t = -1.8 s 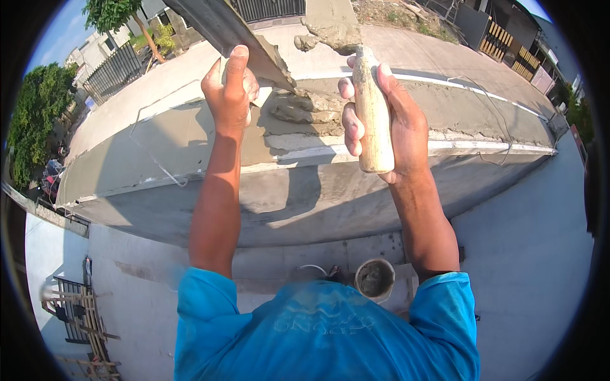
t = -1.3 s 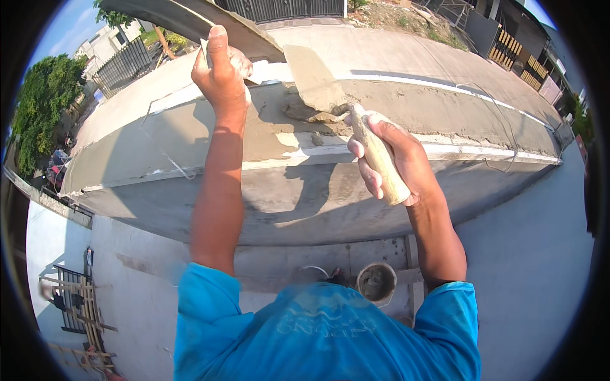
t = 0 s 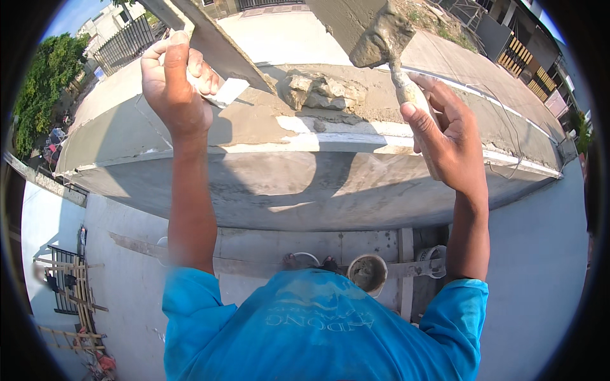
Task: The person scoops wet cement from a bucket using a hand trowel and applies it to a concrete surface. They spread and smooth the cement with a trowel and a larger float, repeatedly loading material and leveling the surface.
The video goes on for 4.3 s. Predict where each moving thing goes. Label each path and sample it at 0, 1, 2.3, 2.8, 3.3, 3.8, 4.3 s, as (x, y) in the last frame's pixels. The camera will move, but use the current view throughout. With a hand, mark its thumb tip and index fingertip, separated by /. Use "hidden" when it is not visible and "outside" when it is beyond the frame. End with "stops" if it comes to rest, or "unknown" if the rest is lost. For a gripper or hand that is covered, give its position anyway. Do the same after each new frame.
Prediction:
wooden-handled hand trowel: (389, 52) (491, 72) (271, 105) (142, 204) (152, 199) (156, 197) (158, 195)
long white plastering float: (205, 43) (378, 84) (461, 114) (328, 104) (416, 119) (453, 124) (322, 105)
left hand: (176, 38)/(179, 42) (420, 111)/(408, 91) (233, 224)/(270, 202) (173, 202)/(172, 196) (178, 194)/(177, 191) (179, 193)/(180, 190) (182, 195)/(184, 192)
right hand: (402, 109)/(404, 90) (494, 90)/(492, 77) (465, 146)/(475, 143) (325, 97)/(346, 91) (415, 100)/(425, 106) (451, 106)/(461, 118) (320, 83)/(330, 95)

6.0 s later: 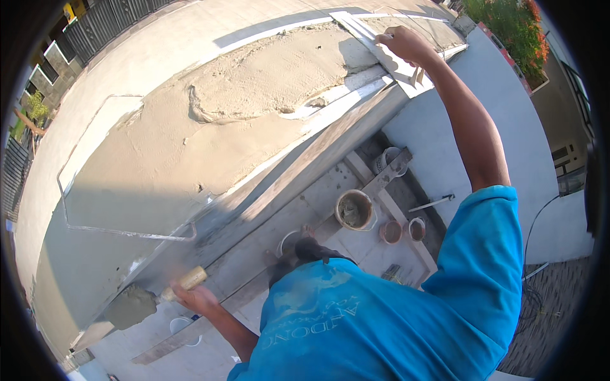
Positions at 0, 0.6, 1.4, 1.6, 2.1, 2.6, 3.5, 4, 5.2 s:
long white plastering float: (386, 53) (258, 95) (346, 76) (376, 63) (398, 54) (404, 49) (375, 61) (373, 47) (182, 154)
left hand: (171, 282)/(167, 279) (177, 280)/(172, 271) (176, 283)/(171, 273) (173, 283)/(169, 272) (168, 285)/(165, 276) (163, 283)/(160, 279) (162, 286)/(159, 278) (167, 283)/(165, 275) (189, 288)/(184, 285)
right hand: (378, 40)/(385, 47) (254, 65)/(257, 49) (318, 49)/(326, 55) (348, 39)/(352, 45) (383, 35)/(382, 38) (393, 33)/(397, 33) (381, 38)/(375, 38) (367, 30)/(364, 37) (155, 113)/(159, 130)

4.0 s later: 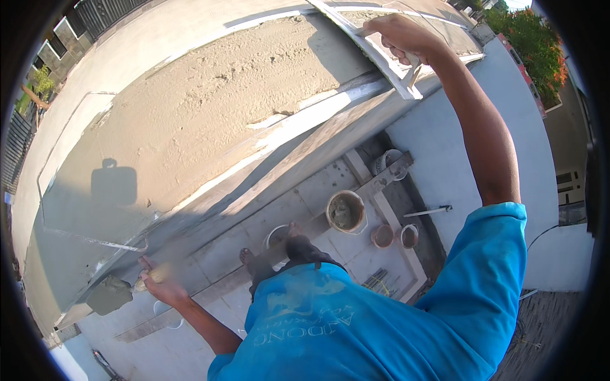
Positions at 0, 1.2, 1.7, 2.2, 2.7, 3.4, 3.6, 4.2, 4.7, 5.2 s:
wooden-handled hand trowel: (130, 289) (133, 293) (99, 297) (355, 186) (427, 177) (433, 194) (449, 180) (334, 73) (264, 99) (159, 154)
long white plastering float: (375, 48) (136, 168) (300, 89) (493, 156) (448, 137) (508, 155) (456, 133) (425, 95) (301, 72) (327, 116)
left hand: (141, 274)/(142, 265) (161, 282)/(157, 278) (164, 310)/(150, 298) (354, 251)/(348, 215) (410, 221)/(415, 202) (415, 220)/(418, 212) (430, 203)/(437, 197) (360, 160)/(328, 110) (311, 166)/(270, 134) (231, 215)/(179, 177)
right hand: (368, 27)/(366, 35) (107, 128)/(116, 141) (353, 79)/(305, 64) (451, 177)/(460, 133) (438, 168)/(444, 149) (500, 166)/(492, 150) (437, 159)/(436, 149) (415, 166)/(437, 137) (319, 149)/(339, 108) (351, 124)/(358, 106)

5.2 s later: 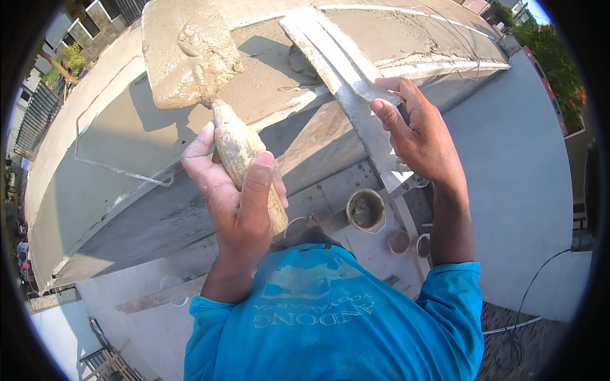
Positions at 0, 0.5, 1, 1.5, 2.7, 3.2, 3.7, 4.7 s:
wooden-handled hand trowel: (208, 98) (167, 123) (129, 161) (146, 146) (152, 142) (138, 154) (181, 70) (130, 180)
long white plastering float: (355, 93) (312, 85) (298, 66) (379, 52) (325, 54) (280, 37) (220, 8) (226, 25)
left hand: (264, 155)/(219, 126) (201, 193)/(178, 148) (159, 227)/(140, 180) (179, 216)/(153, 169) (182, 207)/(150, 170) (172, 217)/(144, 175) (182, 129)/(181, 92) (147, 248)/(144, 207)
right hand: (375, 99)/(382, 88) (308, 68)/(327, 67) (272, 38)/(292, 44) (366, 26)/(380, 39) (315, 31)/(330, 46) (269, 22)/(279, 23) (302, 25)/outside (243, 14)/(239, 1)

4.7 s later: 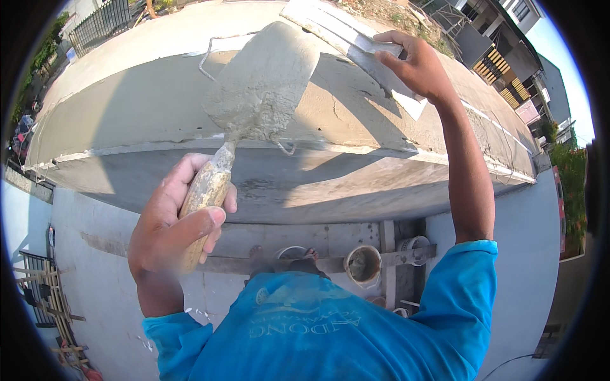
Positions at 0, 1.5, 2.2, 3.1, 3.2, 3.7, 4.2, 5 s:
wooden-handled hand trowel: (236, 131) (157, 197) (156, 223) (164, 179) (163, 180) (167, 172) (161, 170) (171, 166)
long white plastering float: (360, 52) (398, 87) (398, 56) (301, 114) (292, 113) (332, 115) (396, 128) (462, 147)
left hand: (222, 210)/(226, 165) (157, 255)/(156, 226) (160, 275)/(158, 247) (156, 239)/(164, 208) (156, 238)/(165, 207) (155, 229)/(165, 200) (153, 227)/(161, 197) (167, 233)/(172, 197)
right hand: (381, 54)/(379, 40) (390, 67)/(392, 71) (400, 25)/(405, 27) (288, 79)/(297, 85) (281, 78)/(291, 83) (325, 79)/(329, 89) (395, 94)/(392, 103) (466, 126)/(460, 124)

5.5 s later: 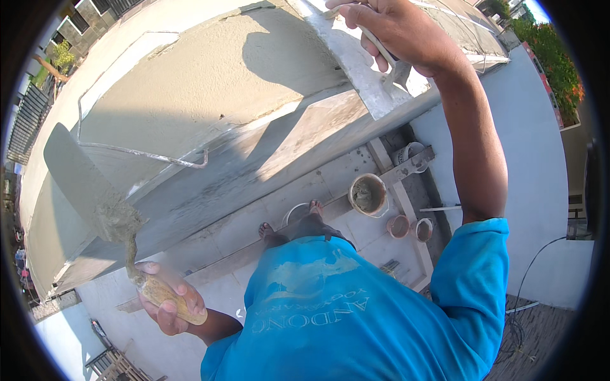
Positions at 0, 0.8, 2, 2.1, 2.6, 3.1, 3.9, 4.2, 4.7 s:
wooden-handled hand trowel: (129, 238) (124, 229) (231, 176) (251, 153) (368, 152) (427, 178) (442, 188) (399, 216) (374, 180)
long white plastering float: (357, 52) (347, 55) (455, 56) (468, 70) (485, 177) (432, 193) (389, 165) (355, 166) (349, 166)
left hand: (163, 301)/(144, 258) (155, 294)/(141, 255) (266, 263)/(244, 214) (274, 249)/(259, 197) (351, 229)/(356, 195) (430, 199)/(418, 183) (394, 171)/(388, 173) (360, 182)/(356, 181) (351, 182)/(347, 179)
right hand: (358, 6)/(345, 13) (336, 21)/(333, 22) (460, 40)/(452, 38) (472, 54)/(464, 51) (498, 180)/(489, 171) (426, 212)/(407, 193) (432, 198)/(425, 199) (395, 224)/(397, 228) (369, 191)/(371, 191)

